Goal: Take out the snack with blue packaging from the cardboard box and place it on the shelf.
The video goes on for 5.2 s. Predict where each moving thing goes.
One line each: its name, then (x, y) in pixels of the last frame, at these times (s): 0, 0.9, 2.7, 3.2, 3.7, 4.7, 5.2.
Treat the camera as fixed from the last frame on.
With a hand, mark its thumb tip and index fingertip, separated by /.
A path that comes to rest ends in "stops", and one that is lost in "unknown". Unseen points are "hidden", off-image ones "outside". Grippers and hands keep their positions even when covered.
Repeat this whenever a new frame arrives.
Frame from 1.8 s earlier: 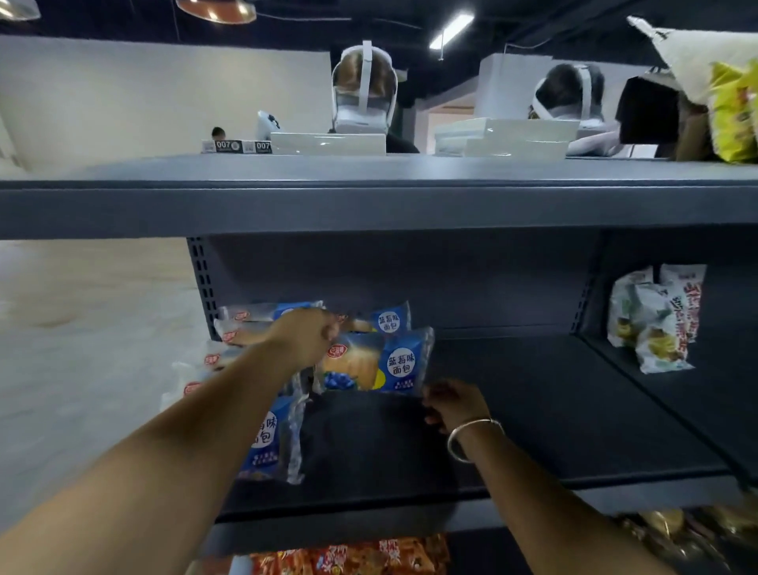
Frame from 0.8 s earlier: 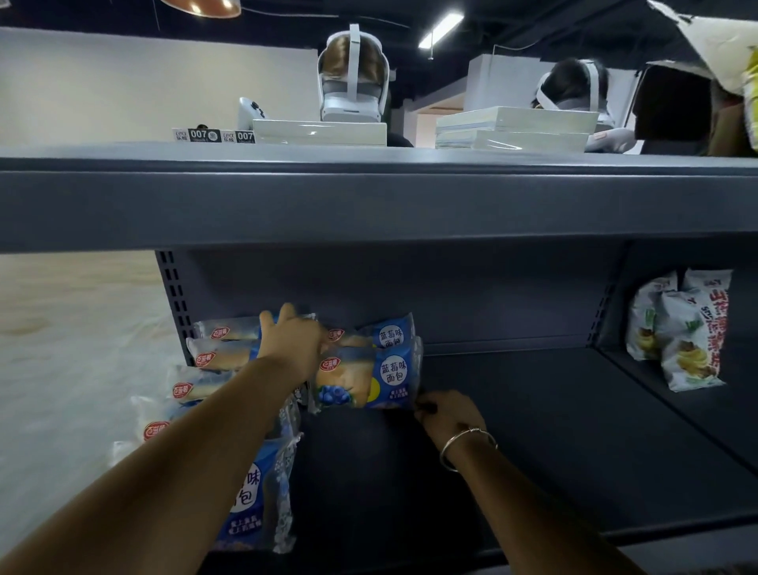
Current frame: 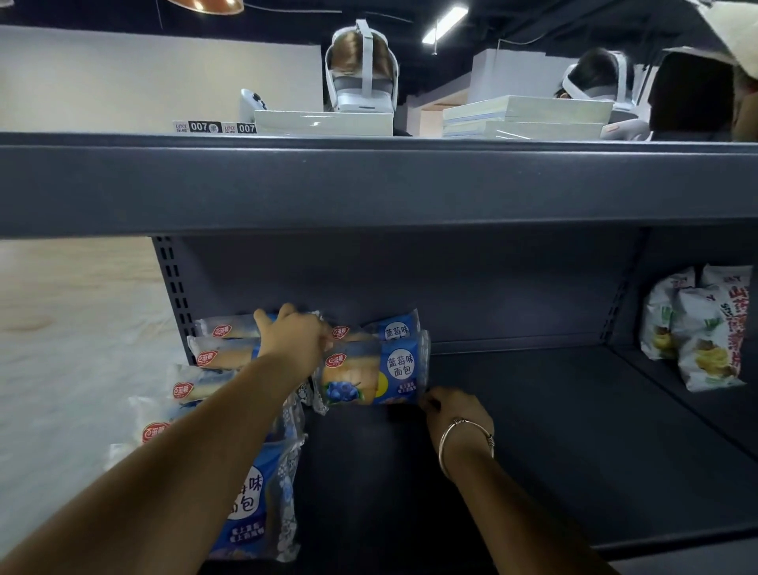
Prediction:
blue blueberry bread pack: (371, 372) (371, 368) hidden hidden hidden (374, 355) (374, 355)
left hand: (315, 335)/(329, 341) (332, 360)/(353, 336) outside unknown
right hand: (428, 394)/(421, 396) (443, 449)/(446, 413) outside outside outside outside outside

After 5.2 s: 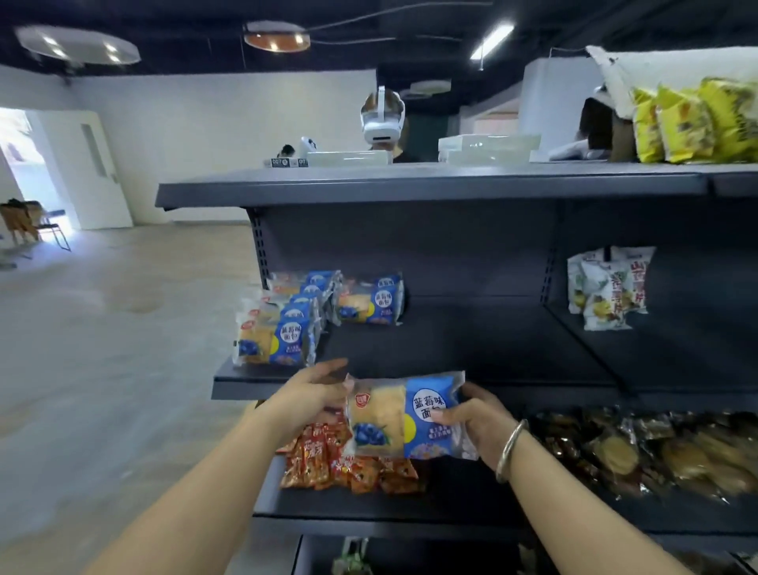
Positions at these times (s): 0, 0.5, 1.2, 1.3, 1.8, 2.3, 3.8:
blue blueberry bread pack: (405, 416) (374, 324) (365, 310) (364, 308) (361, 318) stops
left hand: (356, 382)/(352, 361) (331, 304)/(336, 302) (326, 285)/(340, 285) (327, 281)/(341, 282) (326, 294)/(337, 298) stops
right hand: (430, 428)/(424, 397) (397, 328)/(401, 313) (395, 318)/(387, 308) (396, 317)/(386, 304) (383, 325)/(386, 320) (392, 320)/(391, 313) (405, 322)/(396, 316)

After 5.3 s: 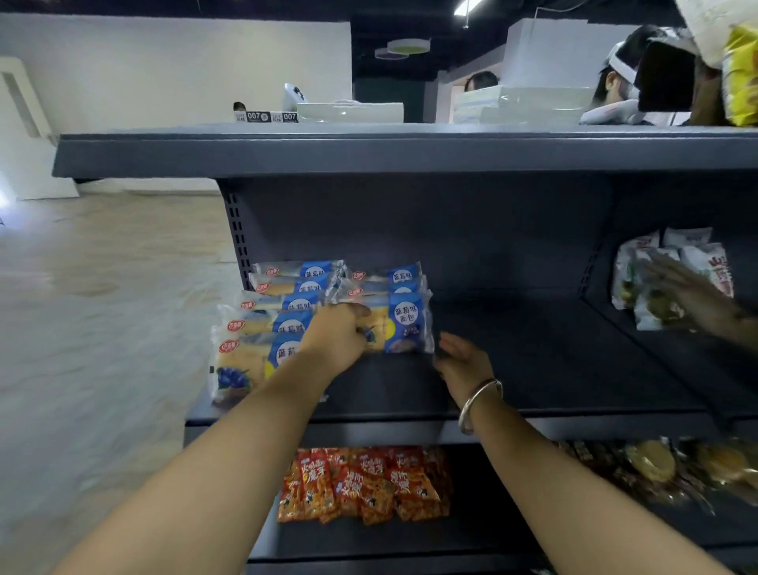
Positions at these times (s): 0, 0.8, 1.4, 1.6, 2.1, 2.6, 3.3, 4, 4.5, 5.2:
blue blueberry bread pack: hidden outside outside outside outside outside outside outside outside (424, 372)
left hand: (354, 328)/(367, 306) outside outside outside outside outside outside outside (386, 545)/(379, 534) (337, 343)/(353, 323)
right hand: (439, 360)/(430, 342) outside outside outside outside outside outside outside (497, 553)/(521, 570) (482, 353)/(494, 355)

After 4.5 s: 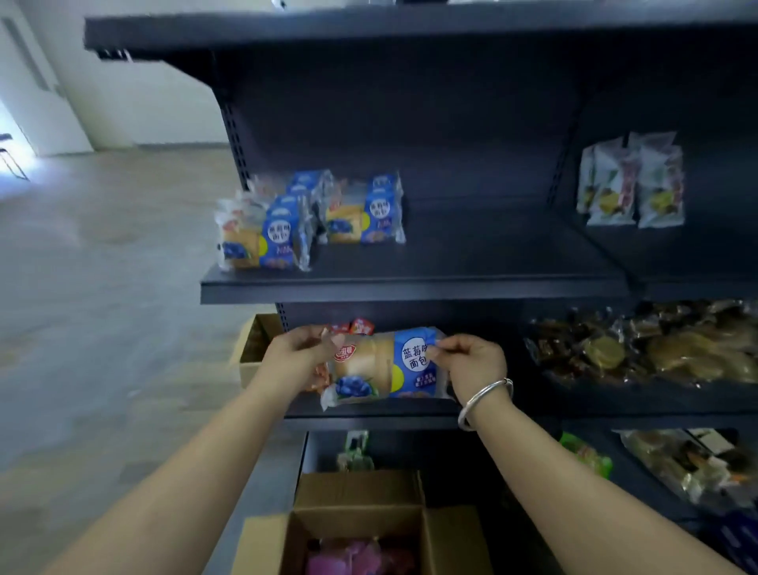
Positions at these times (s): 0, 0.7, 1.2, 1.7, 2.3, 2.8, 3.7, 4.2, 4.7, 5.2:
blue blueberry bread pack: (385, 366) (371, 220) (365, 228) (360, 229) stops
left hand: (341, 337)/(337, 333) (306, 202)/(320, 191) (315, 199)/(324, 205) (315, 196)/(322, 197) (317, 198)/(323, 198) (317, 204)/(322, 205) (316, 203)/(319, 204) (314, 209)/(318, 209) (318, 201)/(325, 188) (322, 227)/(326, 182)
right hand: (424, 351)/(434, 350) (415, 206)/(417, 198) (398, 219)/(399, 211) (395, 223)/(392, 216) (390, 251)/(392, 255) (397, 247)/(402, 251) (403, 239)/(409, 247) (395, 234)/(400, 251) (393, 230)/(410, 241) (388, 244)/(420, 221)

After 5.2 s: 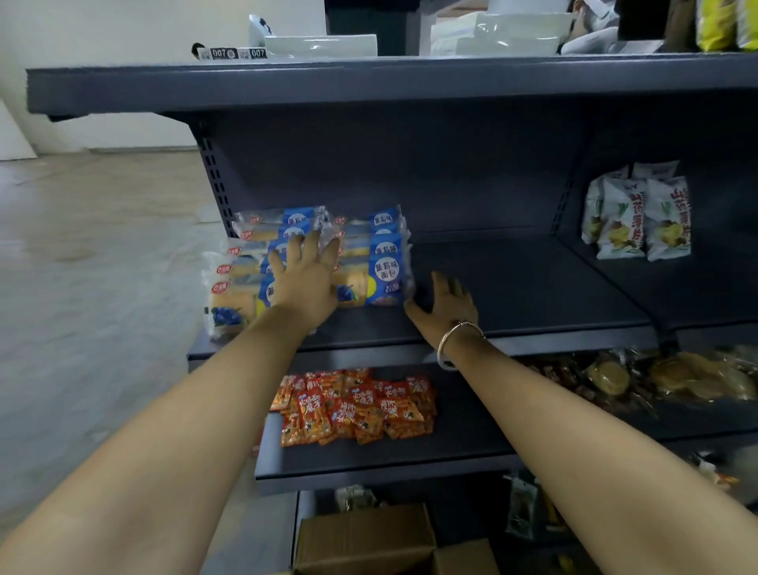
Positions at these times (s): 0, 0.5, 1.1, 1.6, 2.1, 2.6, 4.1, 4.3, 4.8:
left hand: (330, 284)/(331, 232) (346, 443)/(337, 375) outside outside outside outside outside outside (309, 556)/(320, 550)
right hand: (405, 300)/(436, 269) (442, 427)/(473, 377) outside/(443, 552) outside outside outside outside outside (478, 560)/(456, 538)

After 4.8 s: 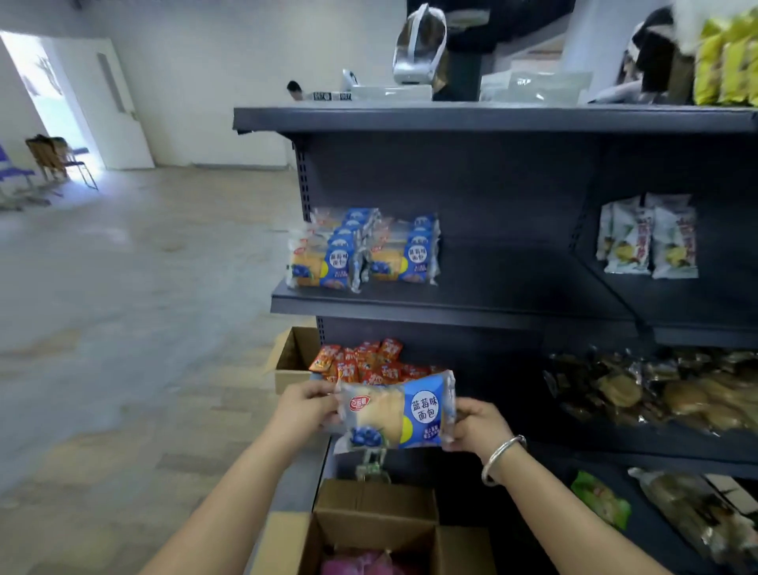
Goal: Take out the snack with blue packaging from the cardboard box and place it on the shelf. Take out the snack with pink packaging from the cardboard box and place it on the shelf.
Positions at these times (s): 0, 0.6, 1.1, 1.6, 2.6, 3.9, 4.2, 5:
blue blueberry bread pack: (396, 414) (398, 282) (397, 262) (399, 269) (398, 273) (399, 275) hidden hidden
left hand: (338, 401)/(345, 398) (350, 272)/(359, 256) (362, 247)/(378, 240) (361, 250)/(366, 251) (366, 255)/(372, 253) (375, 442)/(383, 390) (348, 571)/(348, 516) outside
right hand: (448, 439)/(434, 417) (445, 315)/(436, 292) (441, 281)/(431, 277) (443, 279)/(442, 285) (436, 285)/(437, 288) (473, 420)/(485, 394) (464, 530)/(468, 503) outside

